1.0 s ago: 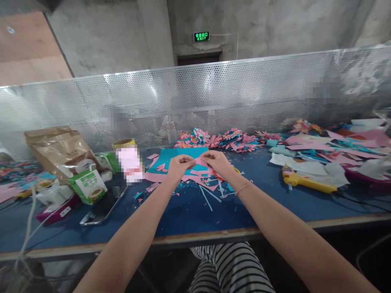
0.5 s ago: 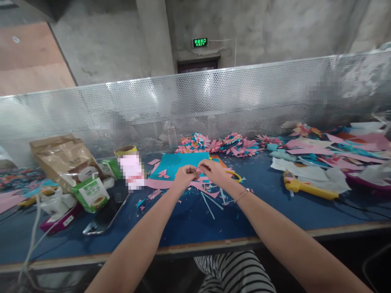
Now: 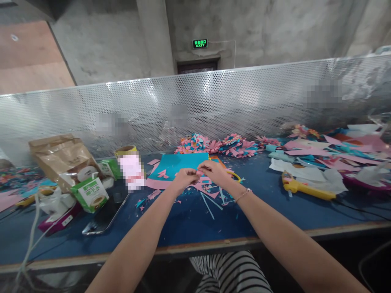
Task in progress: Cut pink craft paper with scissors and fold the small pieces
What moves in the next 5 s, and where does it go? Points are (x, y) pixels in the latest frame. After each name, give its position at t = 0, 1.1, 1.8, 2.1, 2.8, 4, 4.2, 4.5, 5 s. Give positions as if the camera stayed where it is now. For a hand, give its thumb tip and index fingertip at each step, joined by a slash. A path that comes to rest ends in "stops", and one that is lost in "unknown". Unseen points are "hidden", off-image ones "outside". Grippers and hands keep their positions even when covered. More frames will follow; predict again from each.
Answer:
small pink paper piece: (199, 173) (203, 167) (200, 163) (200, 166) (196, 164) (200, 167) stops
left hand: (202, 176)/(199, 177) (202, 171)/(197, 176) (198, 166)/(197, 172) (201, 168)/(198, 175) (197, 169)/(192, 174) (202, 170)/(198, 164) (198, 169)/(195, 161) (197, 169)/(196, 163) (198, 171)/(197, 166)

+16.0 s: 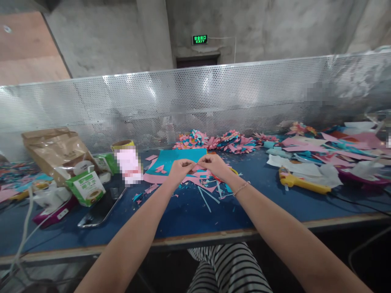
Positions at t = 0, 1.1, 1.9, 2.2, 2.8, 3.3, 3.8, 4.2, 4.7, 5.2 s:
small pink paper piece: (198, 167) (188, 163) (182, 156) (182, 156) (181, 156) (179, 157) (182, 158) (186, 160) (198, 165) (196, 164)
red-handled scissors: hidden (214, 170) (202, 163) (201, 163) (199, 166) (198, 166) (203, 171) (207, 174) stops
left hand: (197, 164)/(196, 165) (192, 162)/(188, 166) (184, 155)/(183, 157) (185, 154)/(183, 156) (185, 154)/(184, 156) (185, 154)/(183, 156) (185, 155)/(183, 156) (187, 158)/(186, 157) (196, 164)/(195, 166) (199, 165)/(199, 165)
right hand: (198, 164)/(200, 166) (216, 174)/(219, 172) (199, 164)/(200, 169) (196, 165)/(199, 171) (195, 169)/(197, 174) (192, 170)/(198, 173) unknown

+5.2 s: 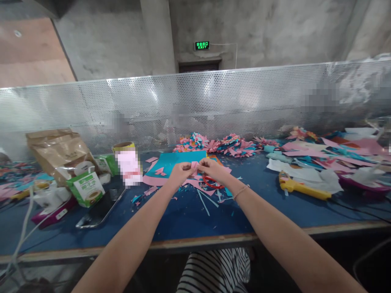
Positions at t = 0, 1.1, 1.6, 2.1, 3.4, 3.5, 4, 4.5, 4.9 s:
left hand: (198, 168)/(198, 168) (192, 165)/(192, 163) (194, 164)/(192, 164) (194, 164)/(193, 163) (197, 163)/(196, 159) stops
right hand: (197, 166)/(200, 168) (202, 164)/(196, 162) (203, 162)/(197, 160) (203, 163)/(196, 160) (203, 164)/(197, 162) (203, 163)/(197, 162) (204, 162)/(199, 160) (201, 163)/(199, 161) (200, 163)/(201, 154)

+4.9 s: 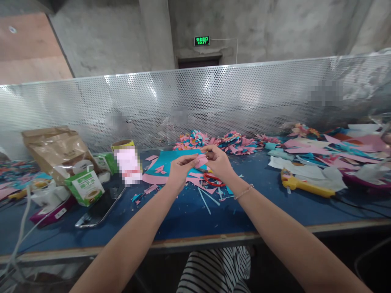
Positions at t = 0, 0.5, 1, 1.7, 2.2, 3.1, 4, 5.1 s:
right hand: (200, 161)/(202, 151) (201, 159)/(202, 156) (201, 159)/(203, 157) (201, 158)/(202, 154) (201, 159)/(200, 153) (201, 160)/(201, 158) stops

